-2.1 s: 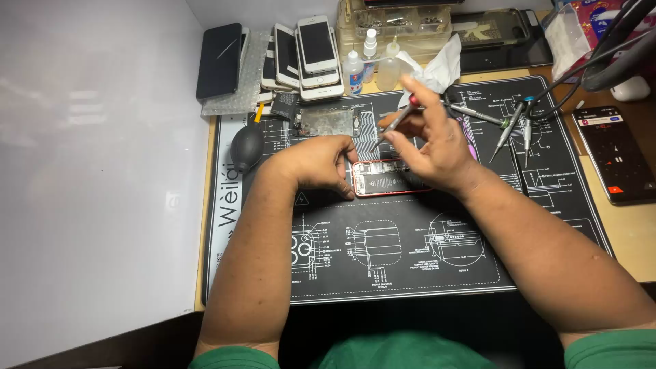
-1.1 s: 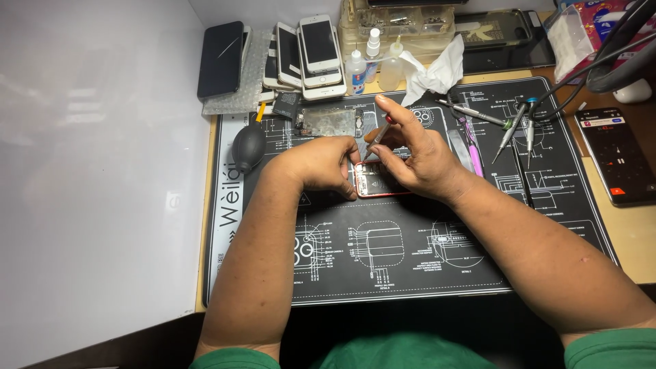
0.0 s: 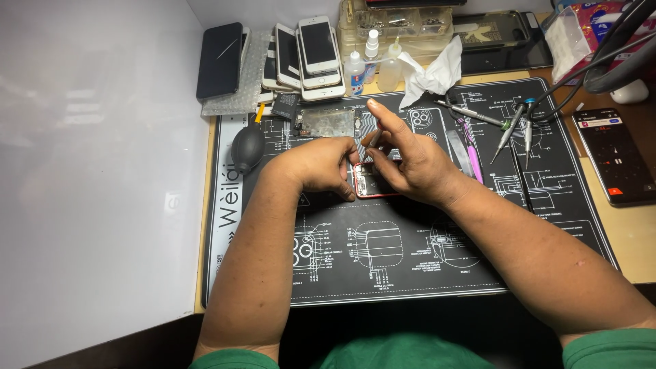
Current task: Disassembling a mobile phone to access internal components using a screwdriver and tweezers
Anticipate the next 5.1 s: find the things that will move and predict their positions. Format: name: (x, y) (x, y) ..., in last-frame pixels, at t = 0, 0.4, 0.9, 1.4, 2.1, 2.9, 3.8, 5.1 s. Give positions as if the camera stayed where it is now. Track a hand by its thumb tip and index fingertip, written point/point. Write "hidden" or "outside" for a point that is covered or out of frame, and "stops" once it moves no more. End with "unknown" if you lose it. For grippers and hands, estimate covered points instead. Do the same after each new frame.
opened red phone: (381, 184) (382, 183) (384, 182) (385, 183) (383, 183) (393, 179) stops
red-capped screwdriver: (373, 141) (363, 144) (364, 142) (364, 144) (369, 142) (393, 121) (444, 90) (380, 136)
left hand: (351, 204)/(350, 168) (354, 206)/(353, 167) (354, 205)/(350, 169) (352, 204)/(350, 168) (356, 204)/(352, 168) (354, 203)/(350, 166) (403, 140)/(402, 121) (351, 196)/(349, 165)
right hand: (370, 152)/(369, 101) (360, 142)/(346, 118) (366, 137)/(349, 106) (361, 146)/(353, 120) (368, 143)/(357, 109) (390, 133)/(405, 75) (433, 101)/(426, 96) (375, 150)/(391, 90)

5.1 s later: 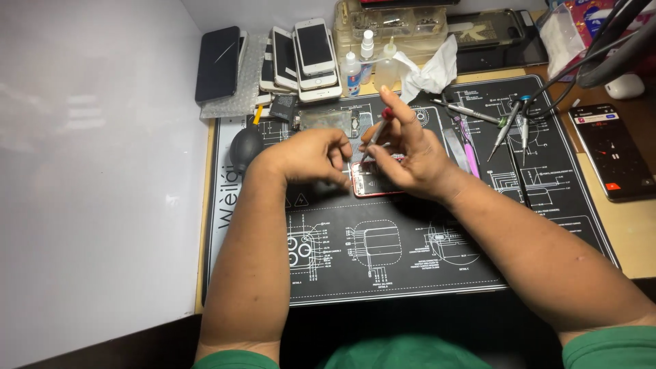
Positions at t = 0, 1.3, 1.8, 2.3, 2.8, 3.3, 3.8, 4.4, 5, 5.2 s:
opened red phone: (383, 182) (373, 187) (368, 188) (388, 178) (388, 178) (388, 178) (391, 177) (372, 196) (381, 211) (382, 212)
red-capped screwdriver: (376, 135) (356, 152) (352, 153) (394, 121) (405, 117) (399, 123) (416, 111) (406, 165) (418, 173) (419, 173)
left hand: (349, 196)/(347, 166) (348, 197)/(345, 171) (352, 199)/(346, 172) (357, 204)/(351, 166) (353, 203)/(352, 168) (353, 202)/(353, 167) (358, 192)/(359, 169) (363, 162)/(377, 148) (374, 177)/(385, 167) (373, 178)/(385, 168)
right hand: (371, 150)/(386, 90) (344, 159)/(336, 125) (355, 161)/(334, 124) (388, 135)/(404, 80) (401, 131)/(421, 80) (392, 137)/(408, 86) (430, 121)/(430, 75) (393, 173)/(391, 180) (397, 189)/(407, 192) (397, 189)/(409, 193)

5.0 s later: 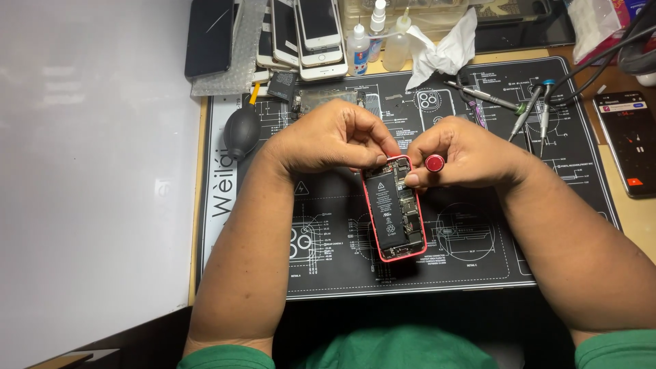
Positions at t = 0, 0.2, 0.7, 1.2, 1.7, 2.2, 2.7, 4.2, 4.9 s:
opened red phone: (395, 209) (396, 211) (396, 210) (387, 192) stops
red-capped screwdriver: (435, 165) (436, 165) (436, 163) (482, 51) (456, 134) (453, 129) (453, 129) hidden hidden
blue-capped screwdriver: (545, 113) (545, 113) (545, 113) (545, 113) (545, 113) (544, 110) (554, 42) (382, 128) (384, 126)
left hand: (384, 167)/(396, 156) (383, 168)/(395, 157) (380, 164)/(395, 155) (354, 160)/(379, 151) (358, 155)/(373, 158) (359, 154)/(371, 156) (356, 155)/(370, 156) (359, 160)/(366, 157) (360, 161)/(367, 158)
right hand: (408, 180)/(418, 184) (408, 180)/(420, 185) (408, 181)/(418, 184) (484, 63)/(482, 55) (439, 126)/(455, 105) (554, 98)/(560, 84) (552, 57)/outside (388, 129)/(374, 81) (383, 122)/(382, 82)

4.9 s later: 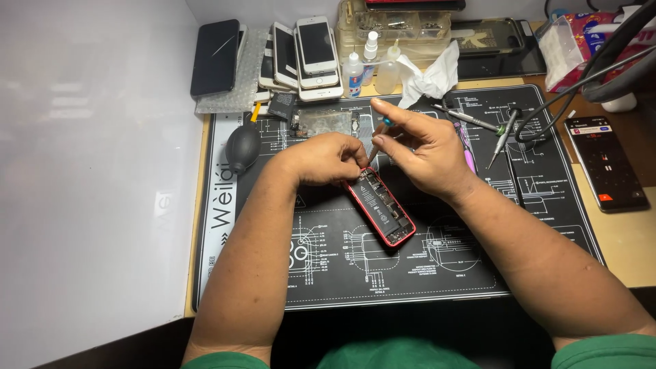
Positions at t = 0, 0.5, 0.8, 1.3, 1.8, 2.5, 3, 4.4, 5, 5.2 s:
blue-capped screwdriver: (378, 141) (381, 141) (380, 142) (381, 141) (385, 138) (390, 134) (386, 137) stops
right hand: (377, 139)/(376, 103) (381, 138)/(380, 104) (380, 140)/(377, 106) (381, 143)/(380, 103) (385, 150)/(386, 97) (386, 148)/(394, 93) (386, 152)/(388, 98) (385, 152)/(386, 100) stops

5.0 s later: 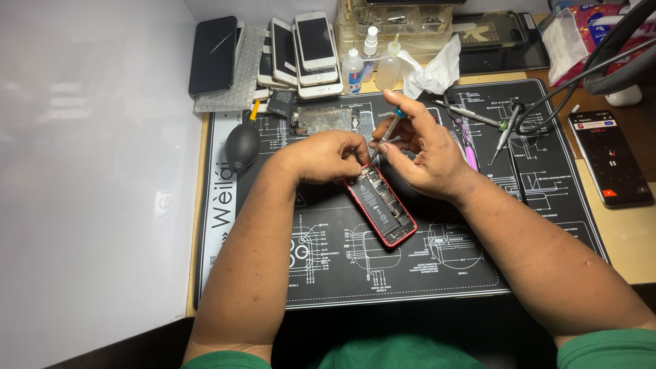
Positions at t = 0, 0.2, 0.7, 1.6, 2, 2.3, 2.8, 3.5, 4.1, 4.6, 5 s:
blue-capped screwdriver: (387, 134) (386, 136) (384, 137) (382, 138) (387, 133) (389, 132) (389, 133) (389, 136) (396, 174) stops
right hand: (385, 147)/(388, 94) (382, 151)/(385, 97) (378, 151)/(382, 101) (378, 154)/(378, 100) (382, 150)/(388, 88) (385, 149)/(392, 88) (386, 149)/(394, 88) (384, 158)/(387, 92) (404, 194)/(375, 155) (405, 194)/(375, 158) (403, 196)/(371, 160)

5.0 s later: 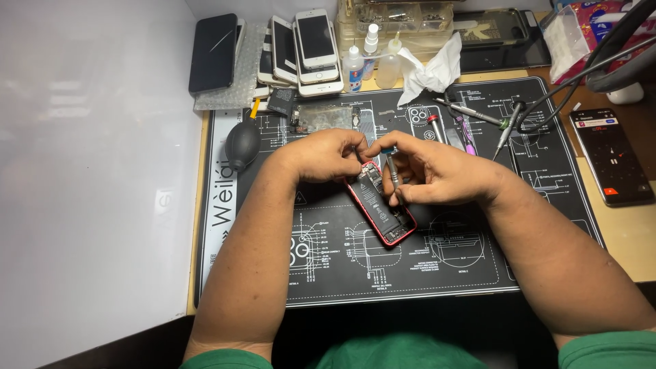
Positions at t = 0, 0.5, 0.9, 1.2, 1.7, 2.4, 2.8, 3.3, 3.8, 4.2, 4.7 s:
blue-capped screwdriver: (394, 175) (398, 128) (392, 132) (391, 133) (427, 96) (416, 77) (419, 73) (423, 90) (381, 143) (377, 144) (373, 144)
right hand: (403, 195)/(370, 159) (391, 146)/(402, 94) (384, 149)/(391, 102) (383, 149)/(391, 103) (414, 107)/(409, 95) (405, 107)/(399, 75) (407, 114)/(402, 66) (421, 105)/(397, 102) (377, 171)/(379, 162) (373, 171)/(381, 164) (366, 167)/(380, 167)

